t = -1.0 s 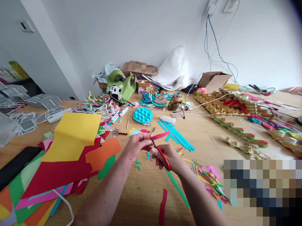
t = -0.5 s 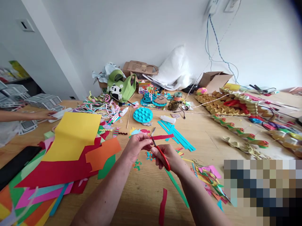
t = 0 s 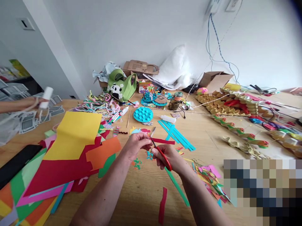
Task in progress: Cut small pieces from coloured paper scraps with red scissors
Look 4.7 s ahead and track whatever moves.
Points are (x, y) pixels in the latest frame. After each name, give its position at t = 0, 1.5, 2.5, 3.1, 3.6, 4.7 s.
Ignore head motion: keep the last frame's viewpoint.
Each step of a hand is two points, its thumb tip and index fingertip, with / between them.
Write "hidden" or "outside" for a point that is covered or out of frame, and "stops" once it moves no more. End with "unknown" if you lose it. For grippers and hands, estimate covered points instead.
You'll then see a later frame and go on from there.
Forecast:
red paper strip: (164, 141) (161, 143) (163, 144) (162, 143) (153, 145) (157, 139)
left hand: (152, 141)/(151, 143) (154, 140)/(152, 142) (154, 140)/(152, 142) (152, 136)/(150, 136) (149, 137)/(148, 138) (153, 137)/(151, 137)
right hand: (148, 151)/(155, 159) (148, 149)/(155, 158) (149, 148)/(154, 158) (148, 149)/(153, 158) (159, 152)/(160, 163) (155, 149)/(156, 161)

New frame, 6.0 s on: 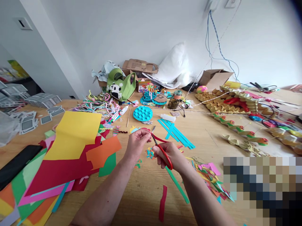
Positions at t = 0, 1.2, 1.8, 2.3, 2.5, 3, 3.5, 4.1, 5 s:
red paper strip: (159, 138) (152, 134) (150, 132) (150, 132) (150, 132) (151, 133) stops
left hand: (151, 134)/(151, 136) (154, 136)/(153, 137) (153, 137)/(152, 138) (153, 137)/(153, 139) (153, 137)/(153, 139) (154, 138)/(153, 141) (155, 140)/(153, 141) stops

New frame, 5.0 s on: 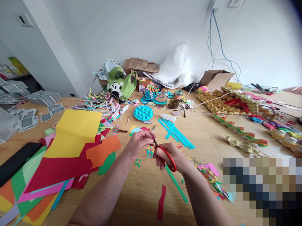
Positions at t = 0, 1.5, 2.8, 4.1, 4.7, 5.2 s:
red-handled scissors: (165, 154) (164, 154) (164, 154) (171, 143) (167, 149) (169, 148)
red paper strip: (152, 134) (151, 133) (151, 137) (158, 142) (154, 149) (156, 148)
left hand: (154, 141)/(152, 143) (154, 140)/(153, 142) (152, 139)/(151, 141) (131, 159)/(133, 160) (148, 134)/(152, 138) (158, 153)/(156, 152)
right hand: (154, 149)/(155, 160) (153, 148)/(156, 159) (151, 151)/(157, 160) (160, 143)/(161, 141) (156, 149)/(157, 147) (158, 146)/(159, 143)

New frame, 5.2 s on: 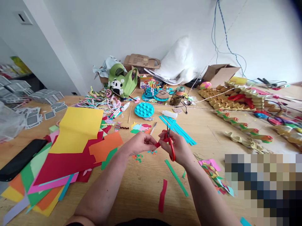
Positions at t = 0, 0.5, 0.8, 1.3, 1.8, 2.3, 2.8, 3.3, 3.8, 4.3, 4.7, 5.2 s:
red-handled scissors: (170, 144) (173, 139) (167, 145) (167, 147) (163, 150) stops
red paper strip: (157, 144) (150, 124) (142, 125) (142, 125) (144, 126) (142, 126) (145, 128) stops
left hand: (159, 149)/(157, 147) (152, 132)/(152, 131) (151, 130)/(149, 129) (151, 129)/(149, 129) (153, 130)/(152, 128) (151, 129)/(150, 128) (155, 132)/(154, 132) (156, 132)/(155, 133) (156, 132)/(155, 133) (156, 133)/(155, 135) stops
right hand: (159, 142)/(160, 139) (159, 135)/(162, 135) (154, 139)/(157, 145) (154, 139)/(156, 148) (150, 144)/(157, 154) (150, 146)/(157, 154) (150, 143)/(157, 154) (152, 141)/(157, 152) (151, 141)/(157, 152) (153, 140)/(157, 151) (152, 143)/(158, 152) (152, 143)/(158, 152)

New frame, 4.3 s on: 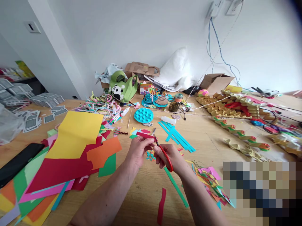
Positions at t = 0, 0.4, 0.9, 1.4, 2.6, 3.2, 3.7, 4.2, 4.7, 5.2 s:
red paper strip: (145, 136) (146, 135) (146, 134) (147, 133) (148, 133) (148, 133) (150, 132) (154, 133) (156, 134) (158, 134)
right hand: (151, 146)/(156, 158) (151, 149)/(156, 159) (150, 149)/(157, 159) (150, 149)/(157, 159) stops

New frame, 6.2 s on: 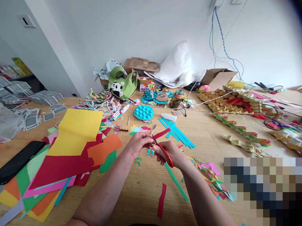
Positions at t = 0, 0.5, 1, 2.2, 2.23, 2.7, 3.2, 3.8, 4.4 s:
red paper strip: (161, 133) (163, 141) (163, 143) (160, 143) (160, 143) (163, 143) stops

